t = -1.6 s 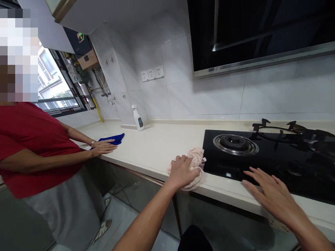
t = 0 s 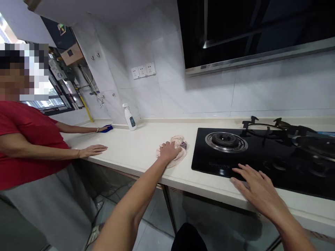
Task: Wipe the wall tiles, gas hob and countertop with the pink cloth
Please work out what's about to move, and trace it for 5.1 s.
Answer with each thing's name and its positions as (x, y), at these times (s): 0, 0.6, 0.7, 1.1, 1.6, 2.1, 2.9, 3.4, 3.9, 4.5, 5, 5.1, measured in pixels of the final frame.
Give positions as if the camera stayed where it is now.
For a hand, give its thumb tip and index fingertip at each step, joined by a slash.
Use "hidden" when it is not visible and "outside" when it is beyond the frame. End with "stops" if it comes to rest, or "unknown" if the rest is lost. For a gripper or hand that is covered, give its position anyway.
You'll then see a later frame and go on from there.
pink cloth: (174, 151) (183, 158) (183, 159) (173, 170) (154, 157) (180, 165) (149, 157) (172, 161) (187, 164) (229, 174) (185, 165) (176, 165)
left hand: (180, 148)/(174, 144) (193, 155)/(186, 151) (192, 159)/(186, 154) (172, 168)/(172, 163) (159, 153)/(154, 148) (186, 165)/(183, 157) (153, 154)/(147, 151) (170, 154)/(172, 151) (194, 163)/(195, 155) (248, 178)/(245, 166) (185, 162)/(184, 156) (176, 160)/(174, 154)
right hand: (233, 180)/(232, 171) (233, 178)/(231, 170) (233, 178)/(232, 170) (234, 179)/(232, 171) (233, 179)/(231, 170) (233, 179)/(232, 170) (232, 178)/(230, 170) (232, 177)/(230, 169) (234, 177)/(231, 171) (248, 169)/(244, 160) (239, 175)/(235, 167) (239, 176)/(235, 167)

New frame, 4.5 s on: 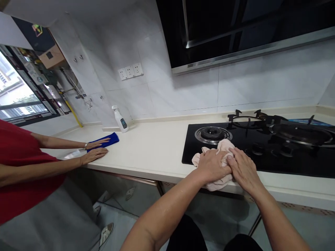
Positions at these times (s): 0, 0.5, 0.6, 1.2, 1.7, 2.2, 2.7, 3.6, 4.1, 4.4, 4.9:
pink cloth: (216, 165) (176, 161) (168, 162) (172, 165) (176, 167) (193, 168) (213, 169) (208, 169) (195, 165) (239, 167) (210, 156)
left hand: (231, 166)/(228, 156) (176, 158)/(175, 152) (167, 157)/(166, 152) (176, 162)/(175, 157) (182, 167)/(180, 160) (204, 173)/(199, 160) (234, 178)/(224, 158) (174, 162)/(173, 157) (176, 167)/(176, 162) (177, 171)/(177, 164) (177, 170)/(176, 164)
right hand: (231, 157)/(228, 150) (224, 164)/(221, 158) (224, 165)/(221, 158) (223, 165)/(221, 159) (227, 169)/(225, 160) (226, 167)/(223, 159) (231, 158)/(227, 153) (199, 172)/(202, 160) (194, 164)/(189, 157) (237, 164)/(235, 159) (203, 153)/(203, 148)

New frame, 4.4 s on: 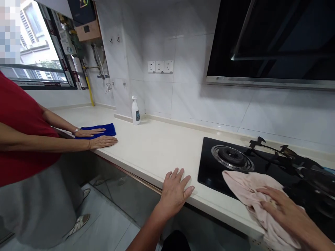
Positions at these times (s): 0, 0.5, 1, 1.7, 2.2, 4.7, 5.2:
pink cloth: (259, 204) (228, 180) (198, 183) (270, 219) (261, 218) (266, 227) (211, 200)
left hand: (192, 188)/(191, 178) (191, 186)/(190, 177) (191, 188)/(189, 174) (191, 189)/(190, 182) (194, 190)/(192, 177) (171, 182)/(174, 177) (171, 184)/(174, 178)
right hand: (259, 200)/(254, 191) (220, 174)/(220, 168) (194, 183)/(189, 177) (283, 230)/(272, 218) (261, 225)/(257, 213) (262, 239)/(261, 224) (202, 210)/(201, 197)

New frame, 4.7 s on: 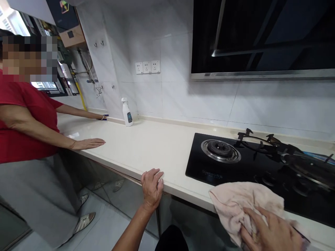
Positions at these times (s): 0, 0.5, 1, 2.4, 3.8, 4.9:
pink cloth: (249, 213) (198, 192) (182, 186) (193, 193) (148, 176) (145, 177)
left hand: (160, 179)/(163, 174) (160, 180)/(164, 175) (159, 180)/(161, 173) (225, 220)/(214, 189) (156, 176)/(158, 171) (144, 184)/(149, 170)
right hand: (245, 224)/(244, 210) (190, 203)/(189, 191) (172, 196)/(170, 182) (222, 196)/(213, 185) (216, 195)/(214, 180) (214, 193)/(213, 179)

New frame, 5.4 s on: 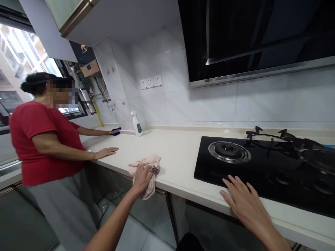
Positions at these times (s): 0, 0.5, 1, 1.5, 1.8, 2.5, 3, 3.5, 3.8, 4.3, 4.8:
pink cloth: (146, 175) (179, 171) (186, 156) (185, 147) (184, 147) (158, 166) (187, 174) (185, 175) (186, 176) (186, 176) (184, 178)
left hand: (150, 173)/(153, 169) (190, 170)/(191, 169) (197, 154)/(196, 154) (194, 144)/(191, 141) (190, 146)/(189, 143) (167, 167)/(166, 159) (201, 178)/(199, 167) (198, 175)/(197, 166) (197, 176)/(197, 166) (197, 172)/(194, 161) (177, 165)/(178, 162)
right hand: (223, 195)/(224, 181) (226, 196)/(225, 182) (226, 197)/(224, 183) (226, 205)/(223, 183) (226, 203)/(223, 185) (222, 202)/(216, 188) (216, 191)/(216, 179) (215, 191)/(215, 179) (215, 192)/(215, 179) (213, 179)/(213, 167) (179, 181)/(182, 177)

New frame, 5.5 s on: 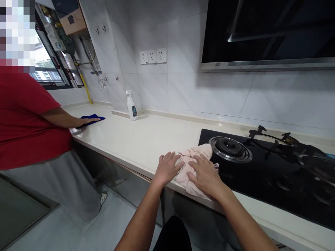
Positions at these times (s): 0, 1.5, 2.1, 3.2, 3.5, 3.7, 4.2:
pink cloth: (195, 169) (225, 177) (206, 169) (219, 173) (194, 168) (193, 163) (192, 149)
right hand: (190, 172)/(189, 165) (222, 181)/(220, 175) (207, 173)/(203, 165) (211, 176)/(211, 171) (191, 171)/(189, 168) (188, 164)/(186, 162) (187, 150)/(189, 147)

